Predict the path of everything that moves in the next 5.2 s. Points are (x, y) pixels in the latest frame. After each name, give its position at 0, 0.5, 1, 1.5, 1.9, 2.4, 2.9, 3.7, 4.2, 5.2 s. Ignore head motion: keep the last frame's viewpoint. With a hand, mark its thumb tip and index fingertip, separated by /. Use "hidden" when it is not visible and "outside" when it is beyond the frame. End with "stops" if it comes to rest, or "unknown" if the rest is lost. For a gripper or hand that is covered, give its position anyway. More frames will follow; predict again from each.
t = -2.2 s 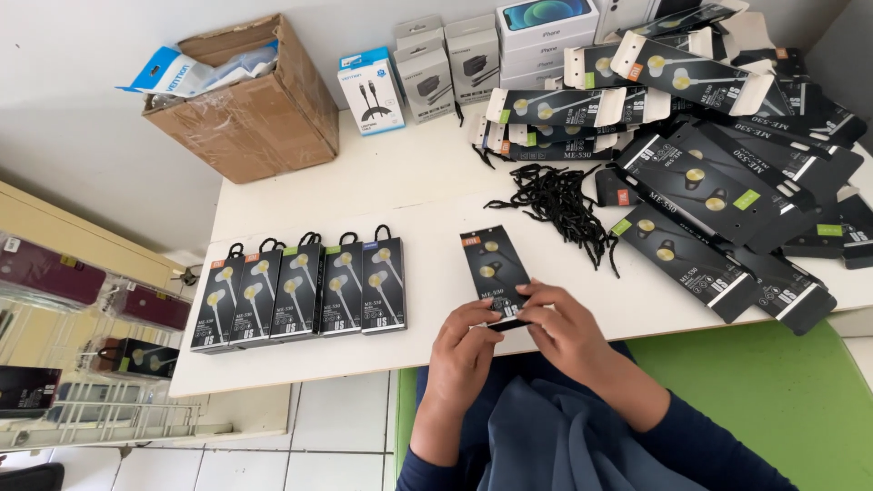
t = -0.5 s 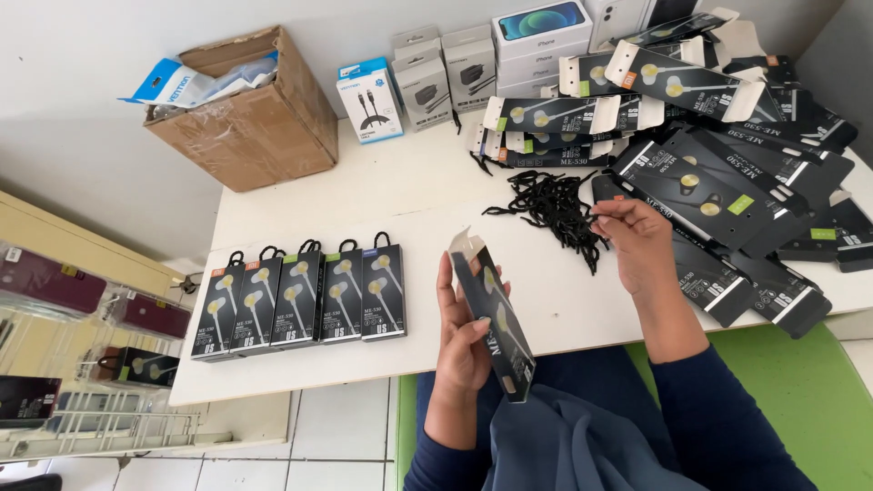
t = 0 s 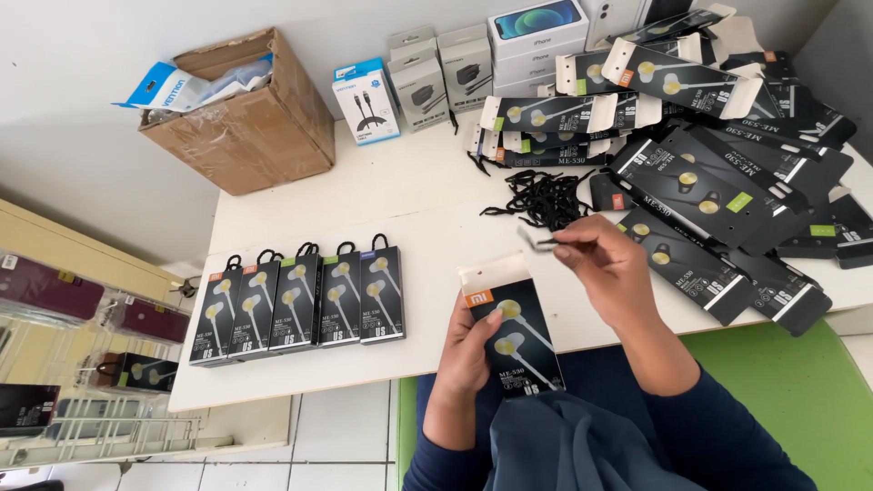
black earphone box with orange label: (513, 334) (518, 317) (529, 300) (527, 293) (524, 291) (507, 300) (507, 301) (494, 303) (505, 321) (512, 308)
short black cord: (540, 243) (538, 266) hidden hidden hidden hidden hidden hidden (503, 296) (528, 271)
left hand: (492, 312)/(480, 274) (502, 304)/(477, 266) (526, 312)/(492, 248) (531, 322)/(508, 265) (549, 318)/(518, 268) (482, 316)/(517, 269) (499, 291)/(501, 287) (485, 292)/(490, 293) (527, 343)/(500, 288) (558, 329)/(503, 296)
right hand: (552, 249)/(556, 236) (544, 273)/(534, 261) (544, 265)/(533, 257) (538, 256)/(532, 257) (539, 256)/(534, 270) (522, 272)/(528, 278) (515, 282)/(521, 290) (512, 284)/(487, 286) (530, 282)/(521, 292) (533, 296)/(548, 284)

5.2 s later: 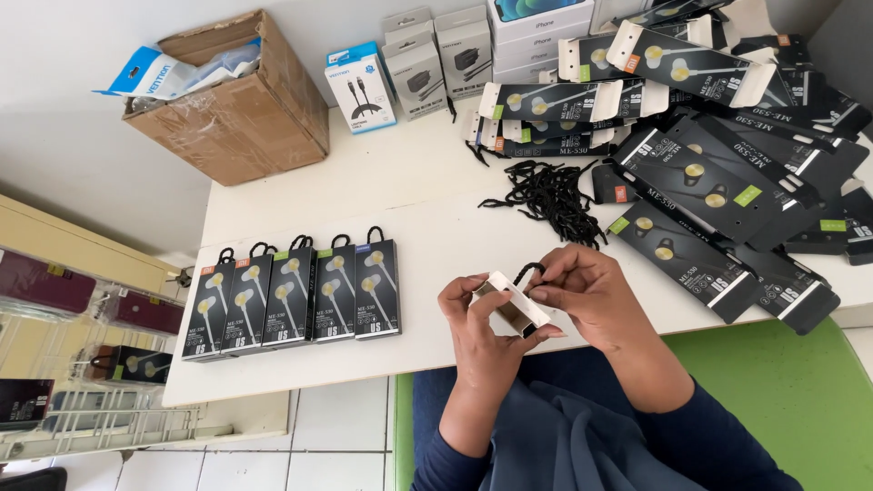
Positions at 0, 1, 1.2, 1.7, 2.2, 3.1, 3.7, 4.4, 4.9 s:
black earphone box with orange label: (513, 307) (507, 288) (521, 287) (528, 314) (498, 290) (513, 304) (505, 308) (504, 314) (504, 316)
short black cord: (529, 269) (520, 259) (531, 250) (538, 268) (495, 241) (514, 255) (505, 255) (507, 263) (507, 269)
left hand: (560, 329)/(503, 295) (528, 298)/(513, 300) (521, 298)/(516, 304) (564, 328)/(514, 301) (527, 298)/(456, 277) (492, 307)/(487, 303) (526, 309)/(465, 285) (505, 309)/(476, 292) (478, 315)/(476, 305)
right hand: (535, 294)/(550, 282) (530, 287)/(528, 280) (549, 271)/(542, 269) (556, 293)/(553, 275) (544, 295)/(543, 263) (535, 283)/(534, 271) (531, 284)/(529, 278) (531, 292)/(527, 285) (524, 296)/(525, 288)

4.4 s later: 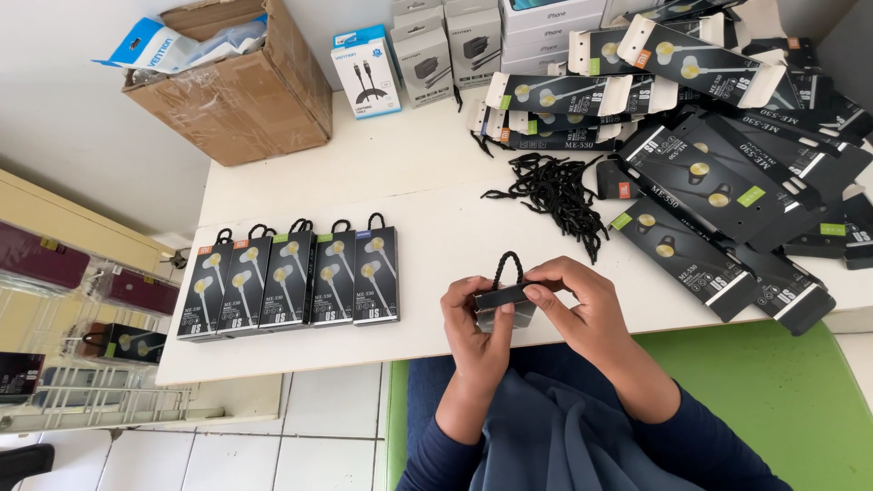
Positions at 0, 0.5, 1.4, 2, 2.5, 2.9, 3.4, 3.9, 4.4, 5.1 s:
black earphone box with orange label: (503, 306) (503, 307) (504, 310) (506, 308) (517, 320) (509, 291) (504, 282) (499, 284) (498, 287) (492, 292)
short black cord: (509, 255) (508, 261) (509, 273) (462, 244) (459, 247) (484, 228) (488, 219) (484, 221) (484, 224) (484, 231)
left hand: (504, 301)/(476, 283) (478, 306)/(476, 296) (495, 317)/(480, 296) (475, 297)/(451, 278) (449, 254)/(435, 226) (506, 290)/(466, 249) (552, 328)/(497, 270) (551, 344)/(489, 273) (544, 337)/(490, 274) (512, 350)/(480, 295)
right hand: (532, 284)/(528, 277) (525, 288)/(526, 281) (521, 310)/(525, 287) (522, 314)/(524, 275) (535, 321)/(530, 289) (528, 291)/(535, 264) (502, 248)/(507, 230) (508, 300)/(517, 234) (502, 237)/(505, 235) (477, 242)/(487, 239)

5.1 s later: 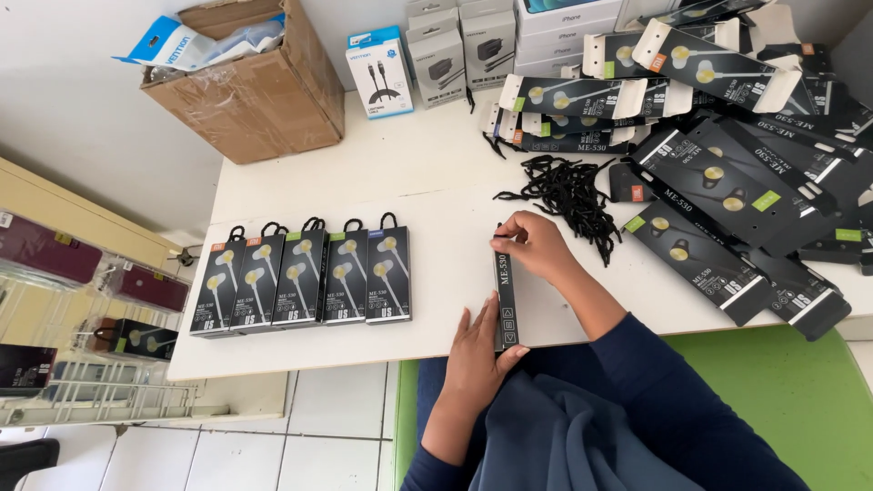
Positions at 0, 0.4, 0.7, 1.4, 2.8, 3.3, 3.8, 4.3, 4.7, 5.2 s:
black earphone box with orange label: (506, 293) (490, 285) (488, 282) (493, 273) (367, 278) (340, 267) stops
short black cord: (499, 232) (492, 218) (493, 220) (509, 212) (364, 219) (342, 211) stops
black earphone box with green label: (697, 262) (697, 262) (697, 262) (697, 262) (697, 262) (697, 262) (697, 262) (697, 262) (697, 262) (670, 266)
left hand: (528, 350)/(494, 296) (469, 328)/(464, 304) (517, 332)/(486, 293) (476, 311)/(476, 285) (395, 332)/(383, 314) (362, 310)/(356, 295) (364, 309)/(355, 295) (431, 273)/(429, 275) (638, 285)/(635, 257) (672, 275)/(674, 255)
right hand: (492, 243)/(501, 240) (506, 257)/(509, 234) (496, 290)/(508, 232) (491, 272)/(503, 220) (373, 264)/(377, 232) (350, 252)/(352, 225) (350, 253)/(354, 227) (433, 261)/(415, 251) (637, 256)/(645, 235) (685, 271)/(692, 245)

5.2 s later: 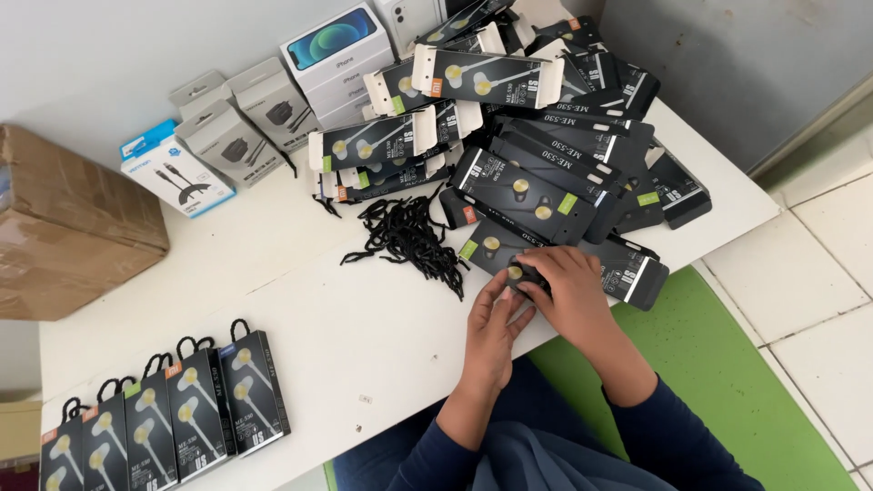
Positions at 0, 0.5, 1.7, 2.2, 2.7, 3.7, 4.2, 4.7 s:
black earphone box with green label: (525, 266) (408, 323) (386, 341) (385, 336) (385, 332) (370, 326) (381, 327) (381, 329)
left hand: (506, 298)/(507, 273) (394, 351)/(369, 323) (372, 345)/(348, 308) (410, 376)/(361, 335) (407, 378)/(361, 337) (381, 389)/(342, 354) (404, 379)/(353, 343) (399, 377)/(350, 342)
right hand: (522, 285)/(518, 259) (424, 339)/(416, 304) (380, 358)/(378, 319) (375, 330)/(380, 297) (360, 281)/(372, 261) (373, 367)/(365, 356) (386, 339)/(390, 315) (350, 295)/(362, 276)

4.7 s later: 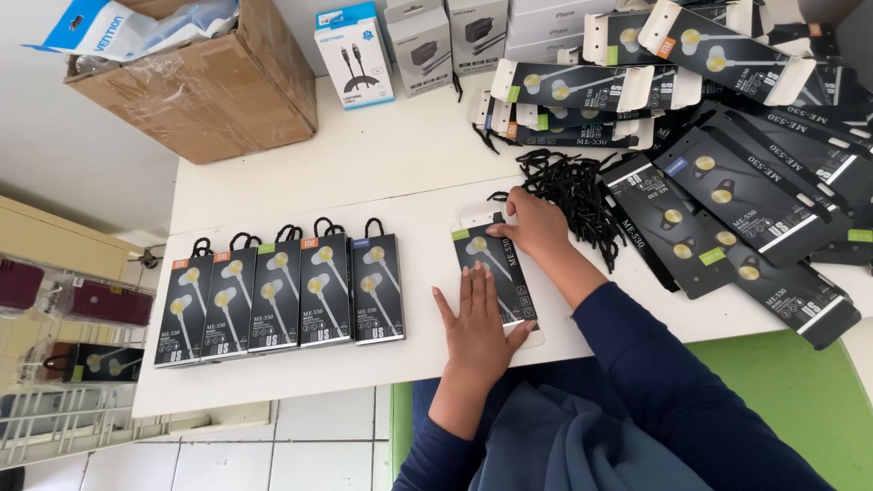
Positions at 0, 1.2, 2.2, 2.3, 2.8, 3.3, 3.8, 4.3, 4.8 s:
black earphone box with green label: (494, 277) (534, 284) (534, 310) (538, 292) (520, 266) (532, 287) (501, 291) (559, 320) (544, 323)
left hand: (537, 322)/(488, 274) (566, 347)/(485, 285) (518, 306)/(513, 293) (526, 317)/(523, 328) (505, 311)/(506, 325) (519, 330)/(501, 290) (507, 321)/(421, 290) (547, 329)/(522, 311) (538, 330)/(509, 305)
right hand: (491, 231)/(511, 217) (544, 275)/(560, 236) (556, 279)/(565, 288) (564, 265)/(570, 266) (548, 302)/(551, 305) (555, 312)/(554, 284) (576, 303)/(603, 256) (566, 332)/(634, 272) (571, 323)/(568, 307)

